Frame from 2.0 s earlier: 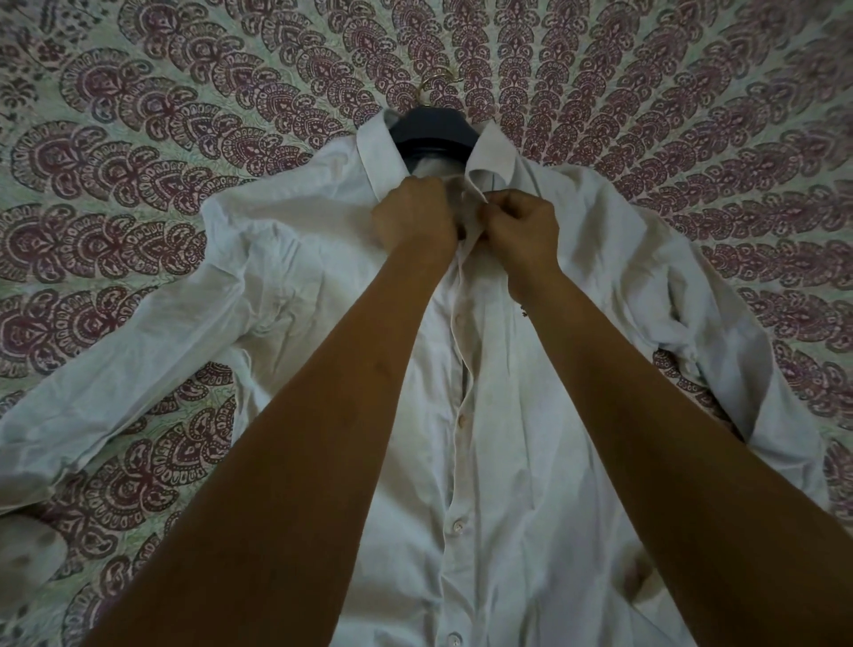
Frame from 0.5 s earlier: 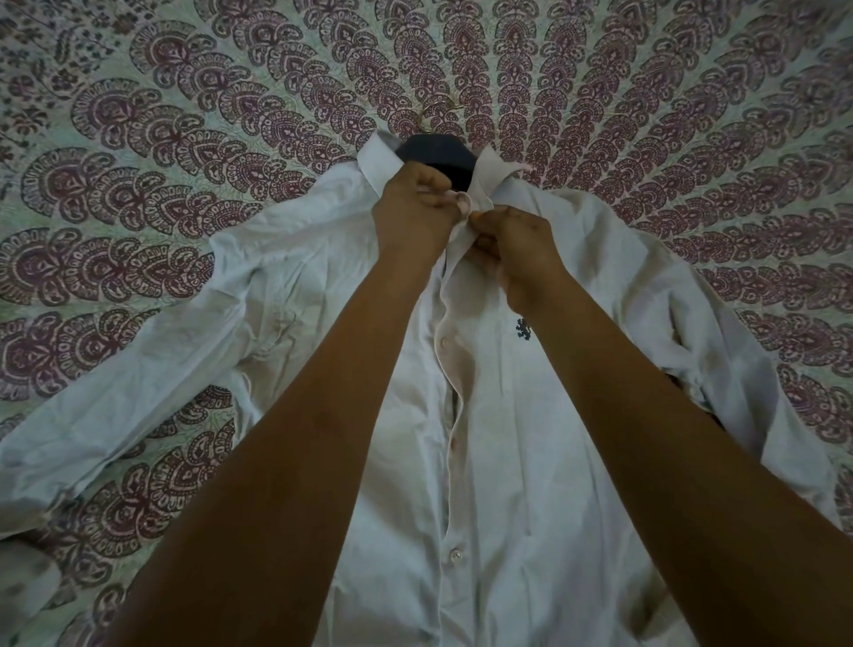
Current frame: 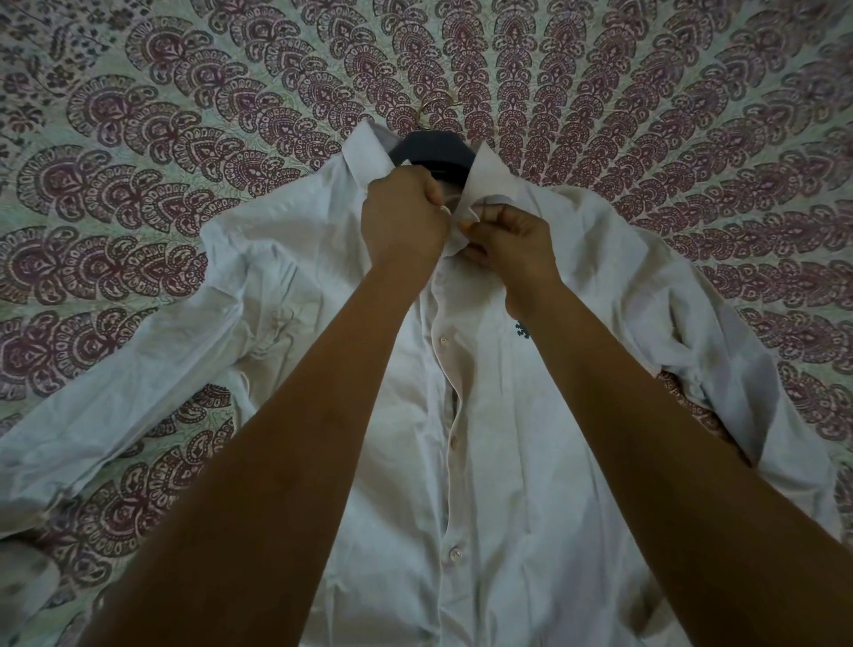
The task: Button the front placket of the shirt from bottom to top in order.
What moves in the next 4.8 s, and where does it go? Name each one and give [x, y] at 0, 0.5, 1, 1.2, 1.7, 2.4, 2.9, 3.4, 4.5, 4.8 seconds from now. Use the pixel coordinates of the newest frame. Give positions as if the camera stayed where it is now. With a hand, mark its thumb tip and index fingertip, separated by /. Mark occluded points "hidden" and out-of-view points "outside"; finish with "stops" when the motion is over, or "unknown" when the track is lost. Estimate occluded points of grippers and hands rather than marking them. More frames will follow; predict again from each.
left hand: [433, 209]/[441, 199] [446, 229]/[453, 218] [442, 234]/[449, 223] [443, 237]/[450, 229] [446, 232]/[444, 232] [449, 237]/[442, 235] [450, 234]/[451, 231] [447, 238]/[451, 228] [454, 229]/[456, 233] [449, 228]/[448, 231]
right hand: [463, 228]/[461, 221] [456, 234]/[453, 235] [459, 241]/[460, 234] [459, 238]/[458, 231] [457, 244]/[450, 236] [453, 247]/[456, 253] [461, 237]/[461, 236] [465, 235]/[463, 235] [455, 241]/[454, 248] [454, 237]/[458, 239]

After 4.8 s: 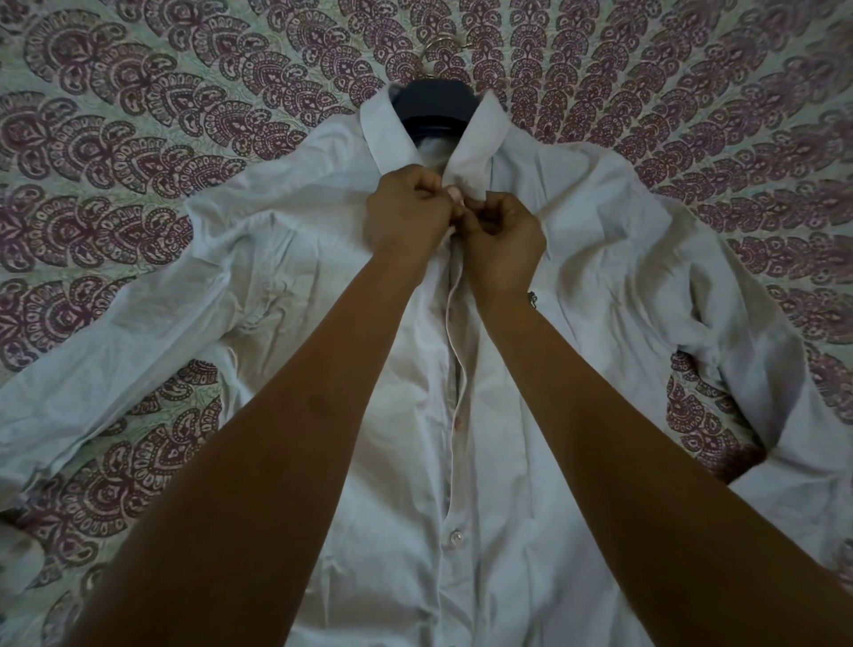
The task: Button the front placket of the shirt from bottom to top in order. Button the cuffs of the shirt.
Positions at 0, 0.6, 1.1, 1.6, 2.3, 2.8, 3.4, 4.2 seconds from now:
white long-sleeved button-up shirt: [454, 422] [455, 423] [455, 424] [456, 427] [481, 553] [500, 552] [524, 550] [558, 589]
left hand: [454, 192]/[453, 195] [449, 187]/[447, 193] [450, 197]/[455, 181] [431, 203]/[439, 188] [609, 557]/[612, 543] outside/[693, 600] [736, 646]/[726, 630] outside
right hand: [460, 202]/[464, 204] [453, 200]/[457, 215] [467, 203]/[468, 204] [485, 209]/[476, 218] [727, 596]/[703, 564] outside outside/[780, 646] outside

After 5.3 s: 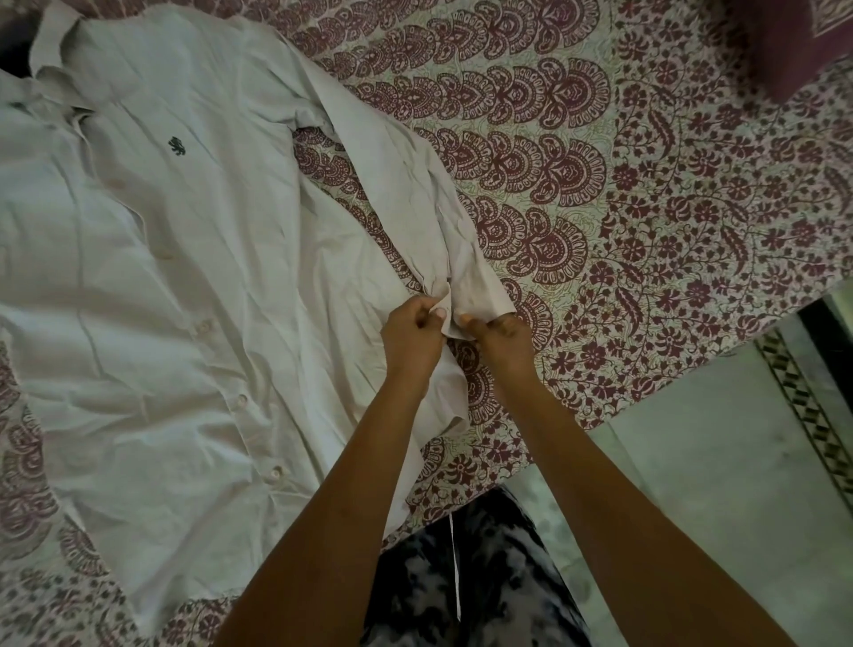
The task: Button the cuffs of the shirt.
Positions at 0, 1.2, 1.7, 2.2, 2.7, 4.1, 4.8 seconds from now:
white long-sleeved button-up shirt: [180, 287] [184, 284] [184, 285] [183, 286] [183, 287] [184, 292] [122, 350]
left hand: [439, 309]/[445, 304] [443, 304]/[455, 297] [462, 311]/[459, 309] [454, 313]/[452, 306] [440, 312]/[451, 308] [440, 321]/[440, 311] [217, 443]/[165, 405]
right hand: [459, 319]/[480, 336] [465, 302]/[480, 328] [475, 316]/[483, 337] [467, 307]/[484, 336] [459, 305]/[463, 334] [499, 328]/[495, 331] [292, 416]/[287, 368]

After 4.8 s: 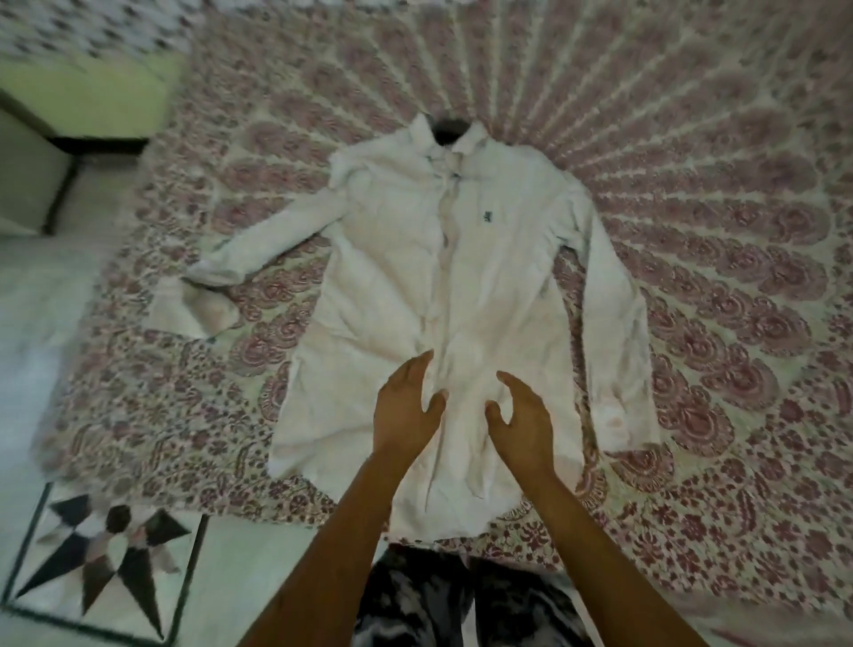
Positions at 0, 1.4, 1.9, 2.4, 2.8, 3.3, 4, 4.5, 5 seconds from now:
white long-sleeved button-up shirt: [437, 310] [338, 289] [337, 297] [315, 304] [335, 306] [357, 308] [362, 315] [351, 315] [346, 316]
left hand: [443, 389]/[428, 350] [157, 316]/[156, 296] [182, 347]/[197, 330] [180, 338]/[194, 347] [181, 349]/[195, 347] [185, 368]/[191, 358] [224, 380]/[228, 378] [227, 367]/[230, 366] [225, 367]/[230, 367]
right hand: [490, 404]/[500, 376] [210, 321]/[225, 312] [194, 327]/[206, 324] [194, 387]/[188, 359] [224, 347]/[205, 356] [263, 369]/[256, 364] [243, 371]/[245, 368] [237, 371]/[239, 369] [238, 375]/[224, 387]

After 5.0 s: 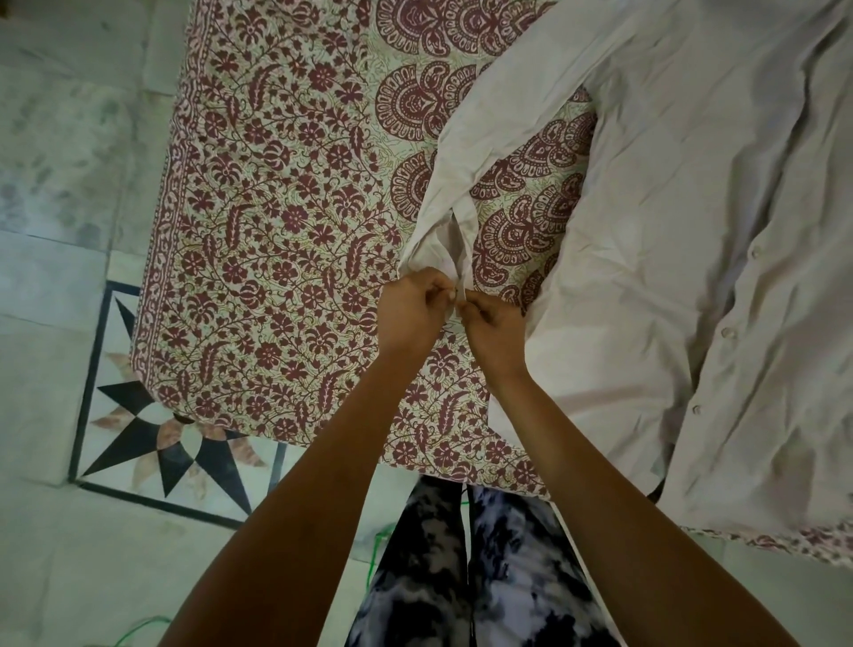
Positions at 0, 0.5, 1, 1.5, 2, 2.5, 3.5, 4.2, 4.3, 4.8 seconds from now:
left hand: [445, 290]/[450, 291] [442, 290]/[453, 283] [461, 284]/[465, 284] [459, 285]/[468, 279] [474, 277]/[473, 282] [467, 275]/[468, 279] [460, 268]/[461, 271] [462, 272]/[459, 277] [462, 276]/[456, 278] [450, 277]/[449, 278]
right hand: [464, 305]/[454, 324] [464, 296]/[457, 299] [464, 289]/[467, 292] [475, 293]/[468, 292] [472, 284]/[475, 288] [476, 291]/[473, 283] [472, 276]/[470, 285] [471, 284]/[469, 290] [472, 284]/[470, 290] [467, 283]/[465, 283]

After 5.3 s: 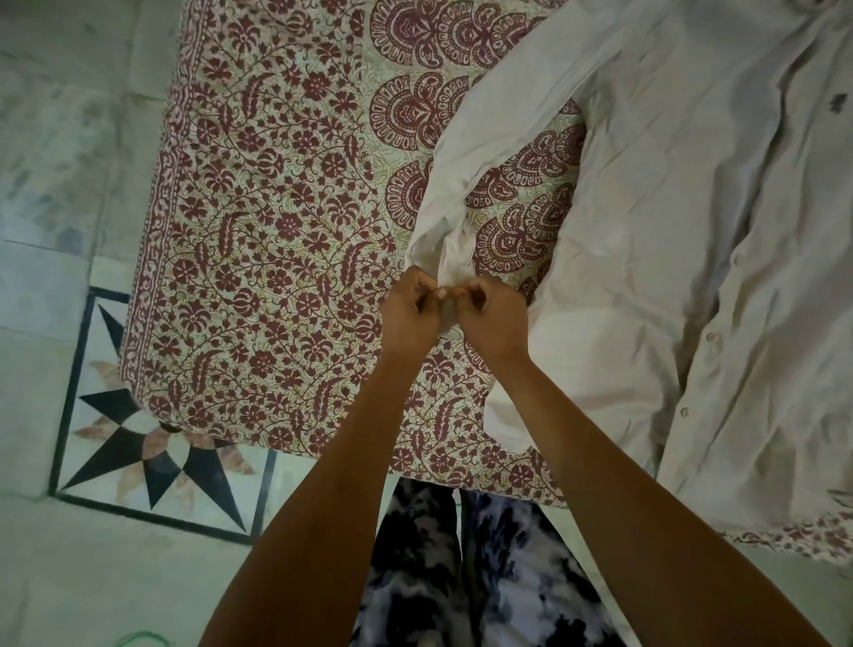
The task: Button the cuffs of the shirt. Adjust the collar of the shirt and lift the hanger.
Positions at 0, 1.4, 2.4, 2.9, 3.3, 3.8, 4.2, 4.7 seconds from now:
white long-sleeved button-up shirt: [733, 260] [849, 256] [763, 159] [751, 162] [753, 168] [770, 162] [776, 151] [792, 151]
left hand: [435, 290]/[434, 294] [703, 198]/[705, 188] outside outside unknown
right hand: [460, 290]/[460, 298] [826, 232]/[799, 218] outside outside outside outside outside outside

